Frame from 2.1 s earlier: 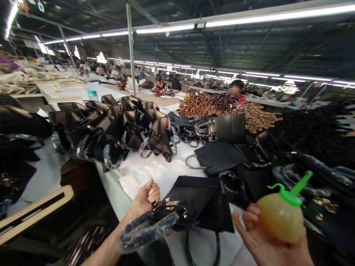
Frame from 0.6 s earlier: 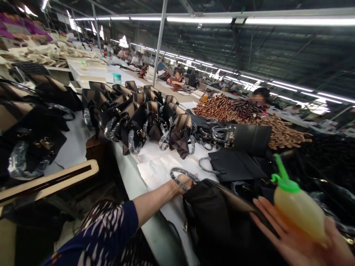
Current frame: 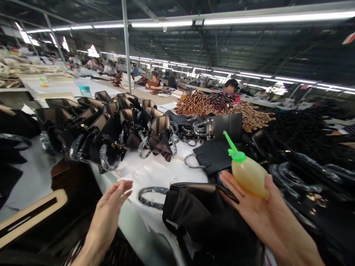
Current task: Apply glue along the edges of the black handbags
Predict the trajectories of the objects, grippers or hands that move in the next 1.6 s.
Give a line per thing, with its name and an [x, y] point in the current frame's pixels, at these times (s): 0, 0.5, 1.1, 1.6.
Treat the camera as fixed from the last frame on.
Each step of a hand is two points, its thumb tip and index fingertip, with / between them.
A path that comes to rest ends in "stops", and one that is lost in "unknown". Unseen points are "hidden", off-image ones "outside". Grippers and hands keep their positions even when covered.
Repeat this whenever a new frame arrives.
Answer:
glue bottle with green nozzle: [248, 174] [255, 177] [265, 174] [262, 170]
left hand: [123, 186]/[126, 184] [223, 219]/[219, 184] [224, 234]/[220, 232] unknown
right hand: [261, 171]/[236, 165] [267, 176]/[243, 168] [277, 175]/[250, 165] [276, 171]/[248, 163]

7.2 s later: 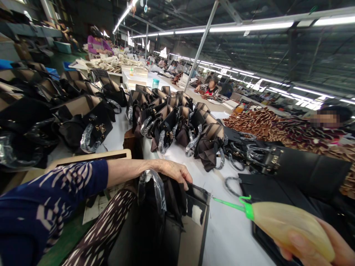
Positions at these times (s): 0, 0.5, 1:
glue bottle with green nozzle: hidden [285, 222] [275, 220]

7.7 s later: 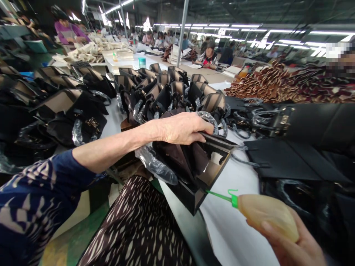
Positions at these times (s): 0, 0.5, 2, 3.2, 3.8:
glue bottle with green nozzle: hidden [263, 196] [246, 199] [246, 212] [241, 212]
black handbag with wrapped handles: [189, 166] [195, 152] [183, 188] [183, 196] [185, 196]
left hand: [202, 140]/[207, 141] [204, 139]/[212, 138] [184, 180]/[201, 166] [181, 184]/[199, 174] [185, 182]/[201, 172]

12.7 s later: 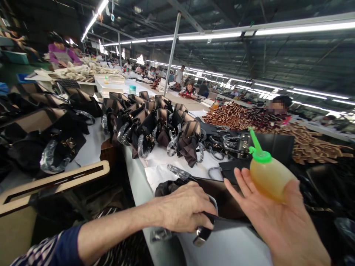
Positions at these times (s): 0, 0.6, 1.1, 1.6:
glue bottle with green nozzle: [271, 177] [282, 197] [294, 202] [291, 199]
black handbag with wrapped handles: [205, 205] [204, 220] [214, 222] [220, 220]
left hand: [213, 229]/[209, 227] [190, 177]/[197, 173] [199, 189]/[198, 188] [204, 194]/[209, 193]
right hand: [287, 175]/[256, 168] [309, 192]/[269, 182] [317, 200]/[279, 184] [318, 194]/[277, 183]

